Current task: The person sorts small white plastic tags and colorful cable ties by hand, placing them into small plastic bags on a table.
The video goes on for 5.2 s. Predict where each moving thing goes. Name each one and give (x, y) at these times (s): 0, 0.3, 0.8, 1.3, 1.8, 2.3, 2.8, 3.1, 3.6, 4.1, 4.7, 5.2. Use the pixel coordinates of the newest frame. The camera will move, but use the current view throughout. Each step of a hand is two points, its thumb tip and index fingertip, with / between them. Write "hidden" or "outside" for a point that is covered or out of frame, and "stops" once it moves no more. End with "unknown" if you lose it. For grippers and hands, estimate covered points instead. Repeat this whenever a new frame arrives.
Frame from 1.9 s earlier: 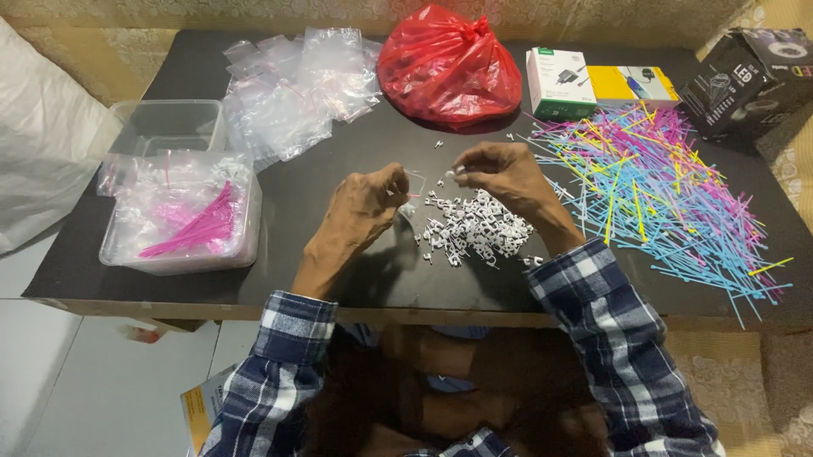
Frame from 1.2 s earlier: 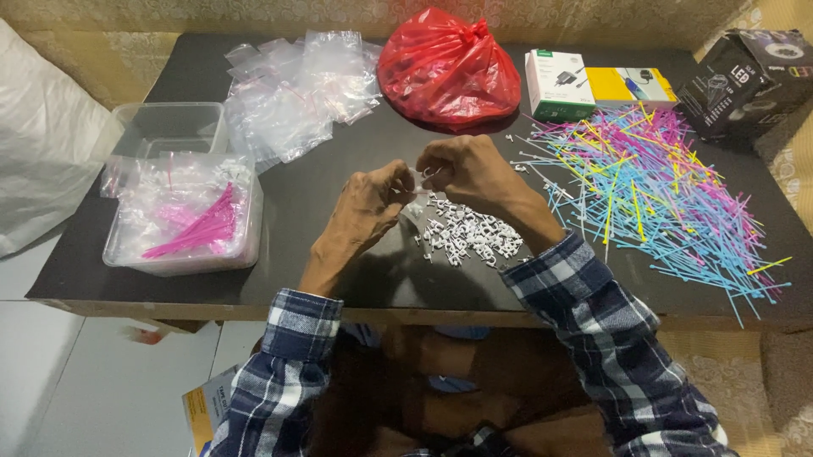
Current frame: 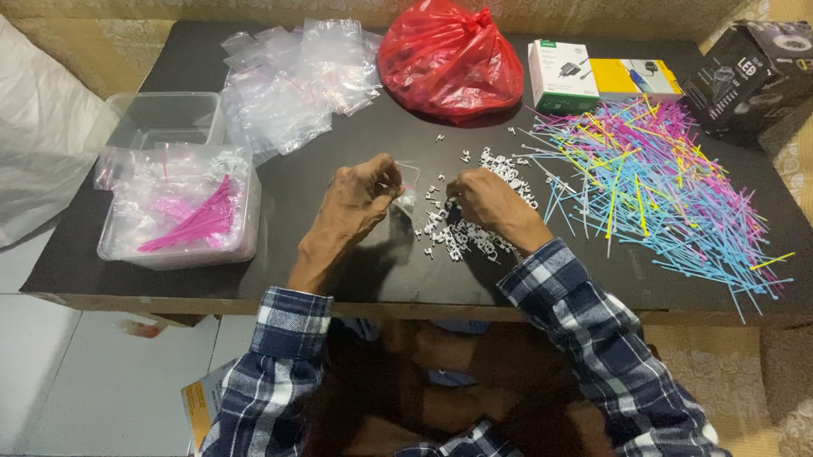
small white plastic tag: (451, 201) (453, 177) (420, 167) hidden hidden hidden hidden hidden hidden hidden hidden hidden
small white plastic tag: hidden hidden hidden hidden hidden (450, 203) (411, 165) hidden hidden hidden hidden hidden
left hand: (397, 190)/(399, 185) (403, 192)/(404, 186) (409, 189)/(411, 182) (413, 189)/(415, 179) (394, 188)/(392, 180) (401, 189)/(398, 182) (406, 189)/(405, 181) (393, 189)/(392, 181) (392, 190)/(390, 182) (403, 190)/(403, 180) (395, 176)/(391, 168) (406, 195)/(395, 181)
right hand: (460, 203)/(452, 199) (462, 182)/(452, 173) (415, 171)/(408, 155) (423, 163)/(411, 156) (446, 207)/(434, 205) (458, 203)/(451, 194) (418, 167)/(406, 153) (441, 175)/(434, 163) (438, 204)/(434, 199) (420, 162)/(416, 146) (412, 204)/(417, 166) (410, 190)/(407, 169)

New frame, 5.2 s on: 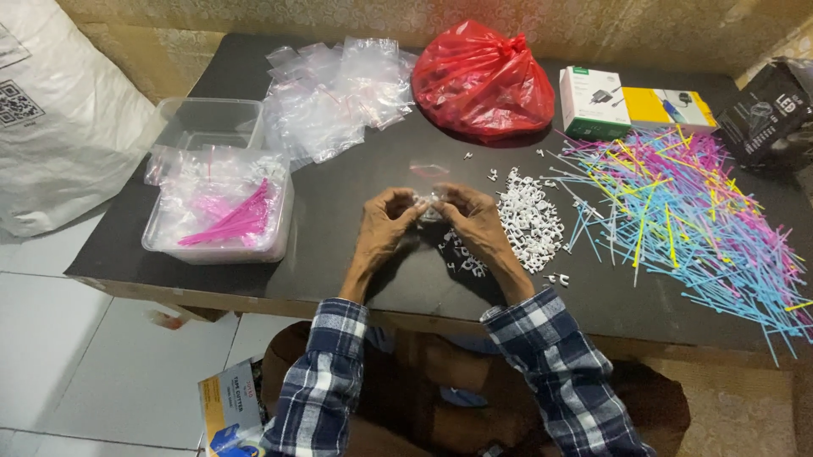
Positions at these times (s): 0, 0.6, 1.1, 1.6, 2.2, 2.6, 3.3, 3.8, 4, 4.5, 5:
small clear zip bag for white tags: (428, 192) (423, 186) (419, 187) (416, 190) (409, 188) (411, 192) (368, 181) (196, 160) (202, 161) (204, 170) (203, 170)
left hand: (430, 209)/(420, 195) (427, 214)/(414, 195) (429, 208)/(416, 207) (427, 203)/(415, 203) (426, 201)/(416, 199) (416, 199)/(409, 194) (359, 198)/(347, 191) (200, 178)/(164, 167) (197, 181)/(160, 173) (179, 180)/(172, 169) (197, 185)/(195, 174)
right hand: (435, 204)/(433, 184) (427, 214)/(428, 183) (432, 202)/(429, 196) (430, 200)/(426, 196) (420, 213)/(419, 196) (416, 218)/(421, 195) (381, 204)/(390, 175) (215, 175)/(218, 144) (226, 179)/(222, 137) (232, 199)/(212, 173) (222, 199)/(212, 183)

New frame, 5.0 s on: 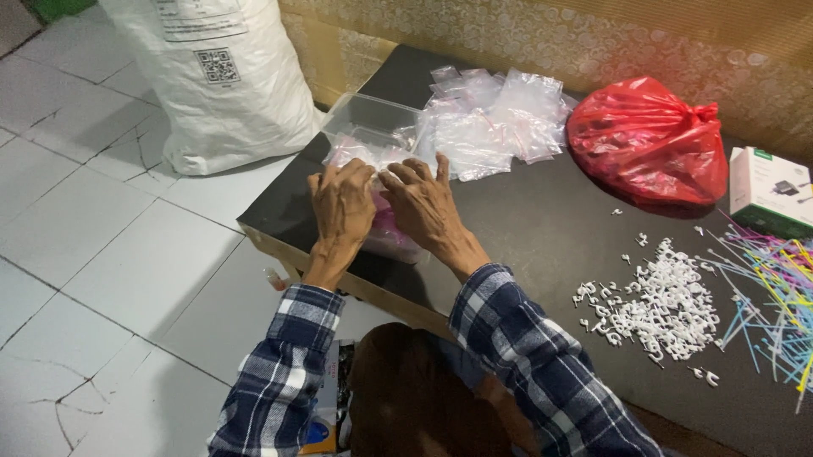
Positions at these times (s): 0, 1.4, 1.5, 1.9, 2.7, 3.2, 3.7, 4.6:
larger clear plastic bag: hidden hidden hidden hidden (476, 167) (476, 167) (472, 173) (475, 183)
left hand: (368, 175)/(375, 166) (473, 227)/(476, 201) (474, 222)/(481, 198) (475, 227)/(473, 202) (474, 229)/(476, 192) (475, 219)/(467, 175) (483, 186)/(448, 164) (466, 205)/(475, 185)
right hand: (382, 193)/(379, 176) (486, 189)/(485, 188) (484, 192)/(487, 187) (482, 192)/(483, 189) (498, 185)/(497, 179) (489, 189)/(491, 170) (498, 181)/(493, 187) (483, 201)/(488, 167)

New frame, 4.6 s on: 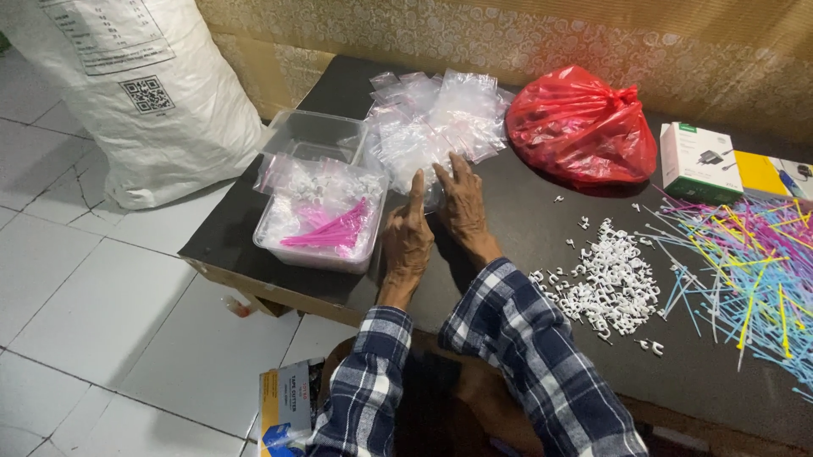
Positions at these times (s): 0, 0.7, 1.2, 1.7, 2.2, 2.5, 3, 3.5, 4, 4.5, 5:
larger clear plastic bag: (422, 184) (448, 191) (495, 218) (552, 238) (632, 282) (672, 296) (716, 349) (727, 344) (729, 331) (741, 316) (763, 303)
left hand: (414, 206)/(418, 186) (461, 242)/(460, 194) (465, 220)/(420, 208) (549, 256)/(539, 228) (613, 293)/(630, 278) (633, 285)/(637, 274) (713, 340)/(753, 314) (690, 354)/(686, 343) (675, 334)/(685, 348) (692, 314)/(700, 334) (716, 304)/(724, 315)
right hand: (436, 200)/(434, 166) (457, 200)/(445, 198) (527, 238)/(516, 232) (572, 244)/(587, 249) (631, 271)/(625, 274) (695, 301)/(708, 286) (720, 336)/(721, 334) (762, 370)/(757, 361) (806, 360)/outside (798, 344)/(777, 325) outside

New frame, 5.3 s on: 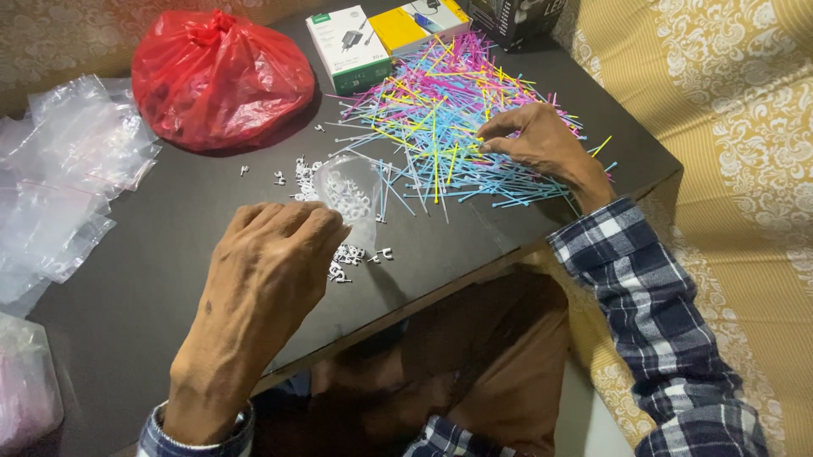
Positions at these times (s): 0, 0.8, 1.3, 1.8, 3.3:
light blue cable tie: hidden (469, 141) (448, 157) (456, 142) (433, 159)
right hand: (486, 148)/(481, 140) (477, 135)/(480, 127) (456, 147)/(467, 139) (458, 132)/(455, 133) (439, 156)/(437, 149)

